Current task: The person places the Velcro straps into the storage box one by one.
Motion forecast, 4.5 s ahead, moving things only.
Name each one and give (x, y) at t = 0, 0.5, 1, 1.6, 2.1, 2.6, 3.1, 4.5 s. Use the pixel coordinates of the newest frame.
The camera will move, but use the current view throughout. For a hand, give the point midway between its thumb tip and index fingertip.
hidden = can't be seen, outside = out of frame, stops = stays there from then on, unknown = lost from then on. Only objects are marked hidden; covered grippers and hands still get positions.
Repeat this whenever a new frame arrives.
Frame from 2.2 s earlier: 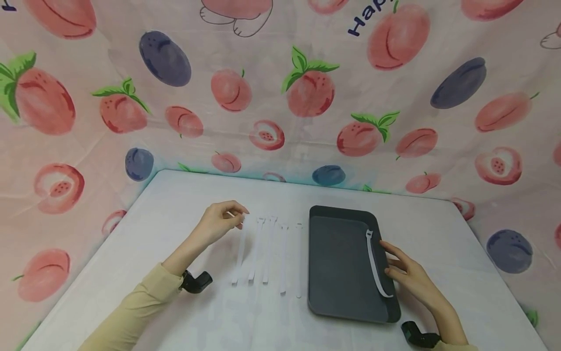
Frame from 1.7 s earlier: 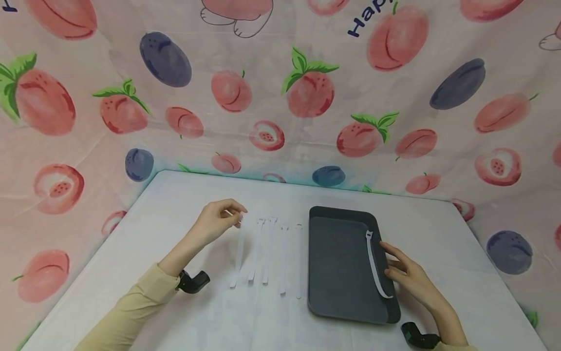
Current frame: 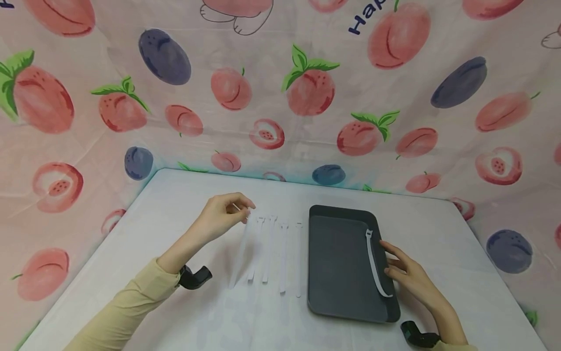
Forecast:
white Velcro strap: (242, 249) (251, 245) (268, 237) (300, 234) (327, 232) (351, 241) (358, 247) (363, 265)
left hand: (254, 210) (265, 204) (283, 196) (313, 190) (340, 189) (361, 198) (364, 206) (360, 229)

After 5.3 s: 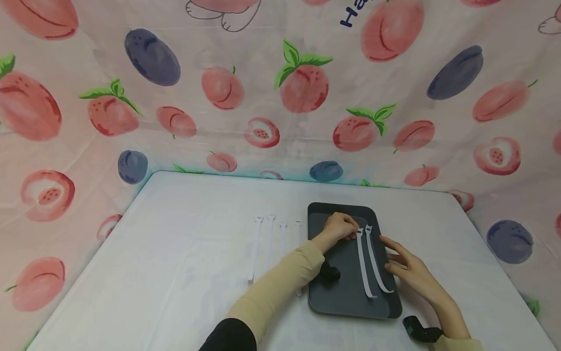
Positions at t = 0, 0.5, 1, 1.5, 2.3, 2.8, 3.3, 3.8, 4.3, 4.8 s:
left hand: (359, 229) (359, 227) (357, 225) (355, 223) (335, 223) (308, 219) (285, 213) (263, 207) (252, 209) (252, 211)

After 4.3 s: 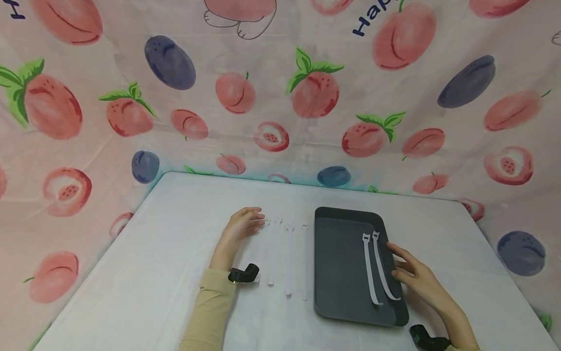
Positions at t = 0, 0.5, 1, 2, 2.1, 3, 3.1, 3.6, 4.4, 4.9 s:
white Velcro strap: (263, 253) (263, 253) (263, 253) (262, 250) (262, 251) (261, 246) (260, 246) stops

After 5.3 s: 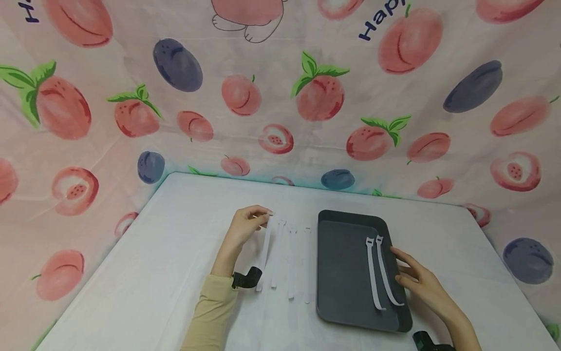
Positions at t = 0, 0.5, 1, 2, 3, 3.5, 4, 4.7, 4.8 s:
white Velcro strap: (265, 252) (265, 252) (264, 250) (287, 258) (319, 271) (342, 267) (356, 259) stops
left hand: (272, 215) (272, 214) (270, 209) (291, 213) (327, 223) (353, 220) (365, 213) (366, 216) (365, 218)

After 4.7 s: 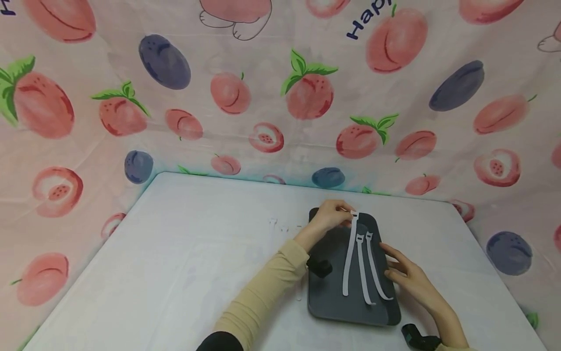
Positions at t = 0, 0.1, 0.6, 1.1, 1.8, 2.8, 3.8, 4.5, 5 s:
white Velcro strap: (349, 253) (350, 254) (349, 261) (349, 263) (352, 268) stops
left hand: (356, 214) (355, 215) (352, 224) (351, 228) (350, 232) (349, 229) (347, 224) (327, 225) (302, 228)

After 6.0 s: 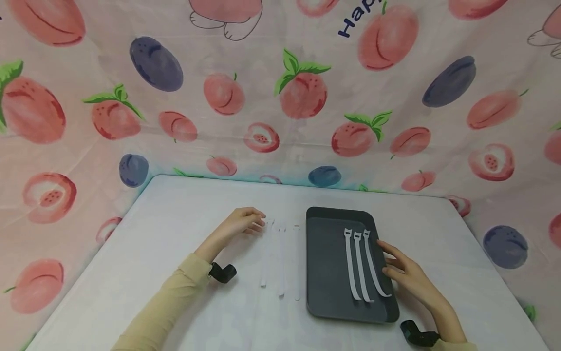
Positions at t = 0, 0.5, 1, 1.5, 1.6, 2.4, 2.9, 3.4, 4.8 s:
left hand: (264, 217) (264, 213) (267, 211) (271, 213) (272, 213) (271, 215) (271, 215) (272, 214) (276, 217)

